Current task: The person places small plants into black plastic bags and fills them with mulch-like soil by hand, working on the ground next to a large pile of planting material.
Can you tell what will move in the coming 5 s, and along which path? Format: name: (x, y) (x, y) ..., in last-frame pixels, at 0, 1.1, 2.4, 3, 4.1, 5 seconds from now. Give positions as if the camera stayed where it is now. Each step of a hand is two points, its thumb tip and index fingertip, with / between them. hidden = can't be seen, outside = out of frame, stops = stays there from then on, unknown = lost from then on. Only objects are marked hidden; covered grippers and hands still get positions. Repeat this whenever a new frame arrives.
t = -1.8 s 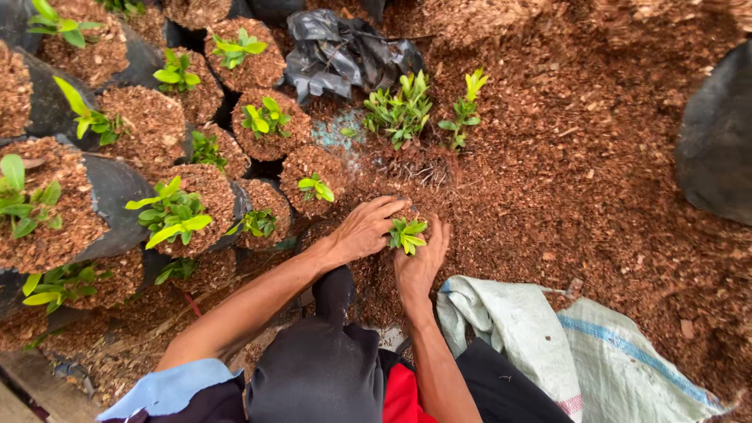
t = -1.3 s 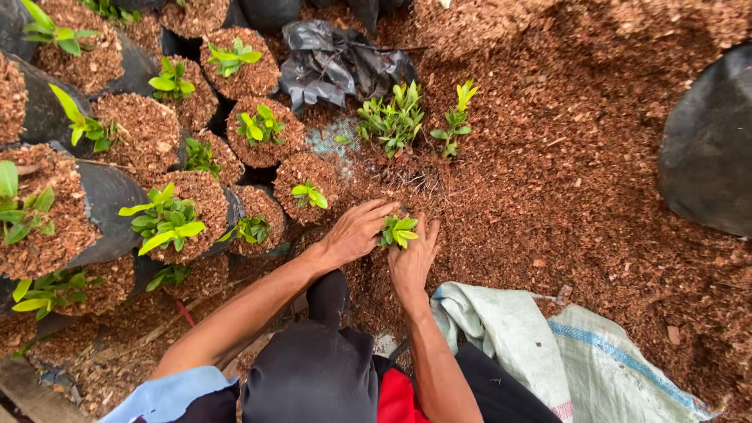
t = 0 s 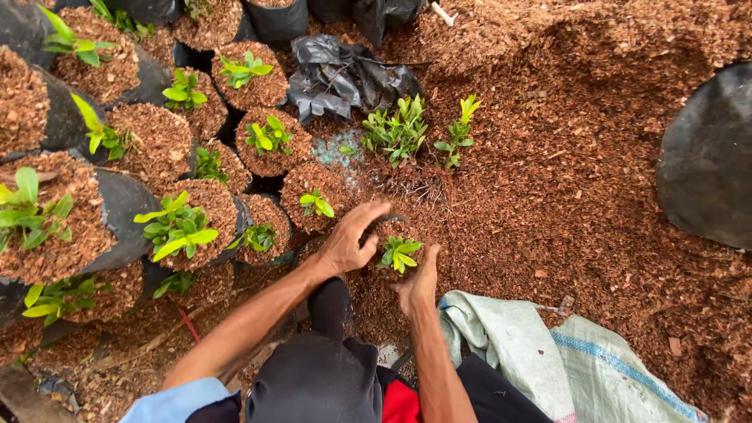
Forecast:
left hand: (372, 239)/(384, 209) (370, 255)/(378, 215) (376, 262)/(395, 253) (386, 253)/(404, 239) (381, 260)/(384, 217) (381, 284)/(375, 222)
right hand: (437, 244)/(420, 238) (400, 286)/(422, 265) (410, 266)/(406, 250) (404, 268)/(405, 251) (422, 267)/(442, 249) (388, 293)/(388, 281)

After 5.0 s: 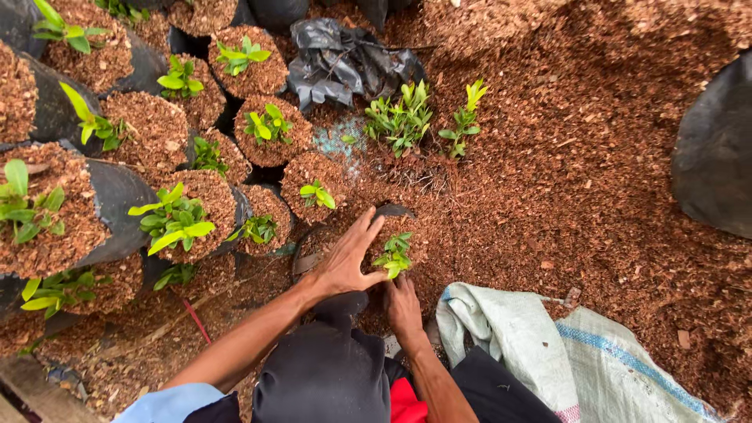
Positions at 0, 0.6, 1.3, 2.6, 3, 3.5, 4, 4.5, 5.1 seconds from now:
filled black planting bag with leafy seedling: (395, 240) (400, 245) (400, 243) outside outside (185, 8) outside (125, 2) (149, 7)
left hand: (385, 279)/(378, 217) (394, 261)/(395, 206) (391, 229)/(380, 212) (218, 58)/(199, 37) (238, 85)/(233, 54) (262, 84)/(271, 81) (187, 75)/(141, 68) (185, 75)/(142, 74) (338, 250)/(355, 240)
right hand: (391, 288)/(392, 276) (426, 244)/(410, 236) (422, 244)/(429, 235) outside outside outside outside outside (348, 198)/(344, 169)

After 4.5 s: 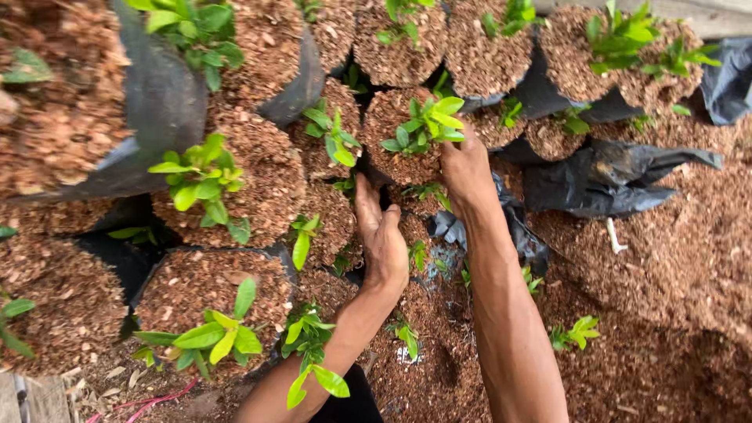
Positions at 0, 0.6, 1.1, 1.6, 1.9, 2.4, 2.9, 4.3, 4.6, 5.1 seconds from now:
filled black planting bag with leafy seedling: (405, 135) (428, 165) stops
small black plastic planting bag: (582, 192) (582, 192) (582, 192) (582, 192) (582, 192) (582, 192) (582, 192) (596, 208) (573, 207) (469, 351)
left hand: (396, 206)/(360, 169) (380, 390)/(399, 389) (491, 376)/(489, 375) (473, 224)/(493, 206) (556, 310)/(549, 309) outside outside (614, 248)/(593, 222) (580, 252)/(571, 237) (453, 395)/(464, 383)
right hand: (440, 122)/(437, 98) (415, 333)/(431, 309) (372, 413)/(370, 404) (467, 413)/(463, 408) (449, 411)/(450, 398) (440, 405)/(445, 394) (424, 403)/(429, 393) (390, 388)/(394, 375) (435, 403)/(434, 392) (508, 413)/(533, 394)

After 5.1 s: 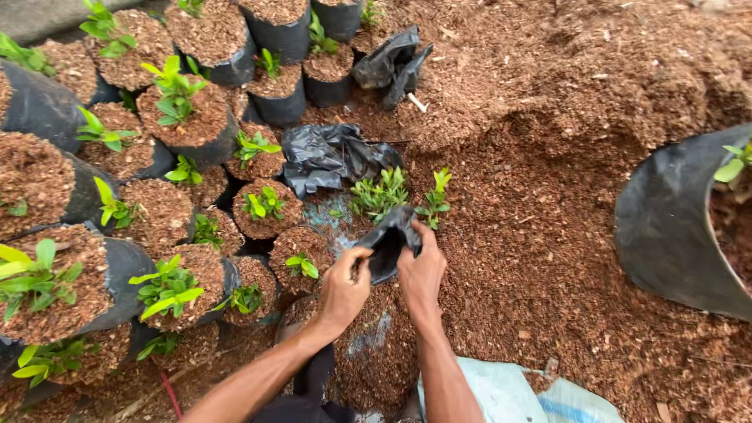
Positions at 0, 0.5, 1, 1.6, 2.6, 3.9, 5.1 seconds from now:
small black plastic planting bag: (388, 243) (367, 302) (368, 309) (378, 301) (385, 299) (393, 307) (394, 305)
seedling with yellow-green top leaves: (435, 201) (435, 202) (376, 172) stops
left hand: (366, 266)/(366, 251) (350, 295)/(349, 289) (350, 297)/(353, 289) (355, 284)/(361, 273) (361, 301)/(365, 277) (373, 324)/(358, 284) (386, 296)/(397, 277)
right hand: (409, 245)/(417, 220) (436, 247)/(440, 242) (436, 144)/(454, 119) (444, 270)/(456, 244) (379, 313)/(386, 296) (524, 136)/(583, 100) (418, 321)/(411, 300)

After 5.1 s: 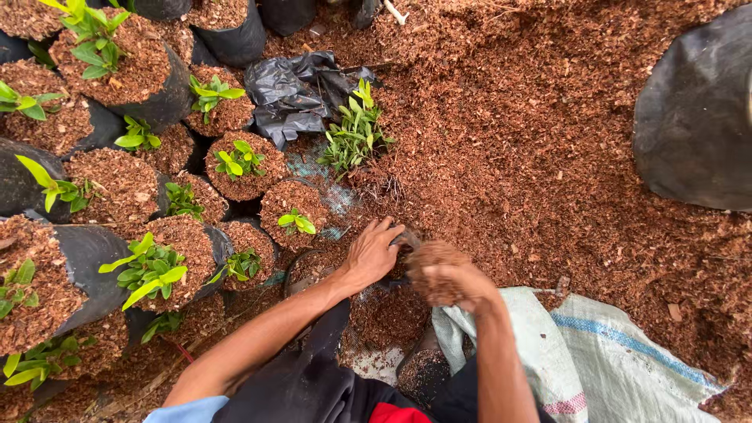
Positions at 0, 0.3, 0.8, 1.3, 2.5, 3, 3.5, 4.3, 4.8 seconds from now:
seedling with yellow-green top leaves: (363, 113) (363, 113) (363, 113) (363, 113) (363, 113) (363, 113) (363, 113) (424, 160) (426, 144)
left hand: (392, 248)/(401, 227) (383, 246)/(397, 226) (373, 260)/(373, 218) (388, 255)/(372, 221) (369, 252)/(366, 216) (378, 233)/(380, 218) (371, 230)/(374, 218) (381, 198)/(375, 176) (400, 197)/(393, 168)
right hand: (429, 271)/(419, 250) (403, 269)/(417, 245) (471, 239)/(524, 224) (440, 255)/(453, 239) (445, 228)/(447, 183) (415, 267)/(417, 238) (410, 194)/(413, 198) (413, 184)/(415, 169) (410, 180)/(408, 174)

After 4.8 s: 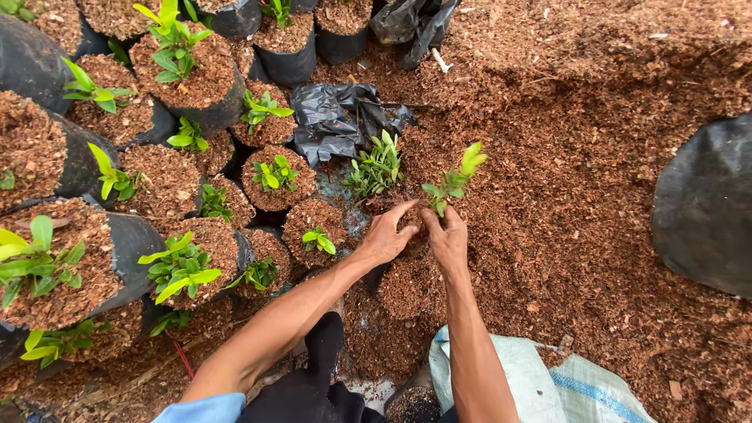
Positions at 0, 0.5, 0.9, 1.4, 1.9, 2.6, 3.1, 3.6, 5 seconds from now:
seedling with yellow-green top leaves: (452, 184) (506, 206) (457, 230) (449, 243) (443, 264) (422, 253) (372, 220) (382, 231) (408, 278)
small yellow-green leaf: hidden hidden hidden hidden hidden (528, 331) (517, 225) stops
left hand: (418, 229)/(414, 200) (436, 235)/(432, 204) (437, 254)/(437, 245) (425, 258)/(429, 254) (411, 257)/(417, 253) (400, 248)/(406, 247) (390, 244)/(391, 229) (396, 257)/(396, 247) (386, 270)/(404, 255)
right hand: (429, 213)/(427, 207) (468, 226)/(467, 214) (435, 254)/(435, 254) (485, 271)/(491, 263) (461, 276)/(466, 267) (511, 343)/(509, 341) (406, 329)/(421, 291) (380, 305)/(400, 260) (411, 277)/(408, 261)

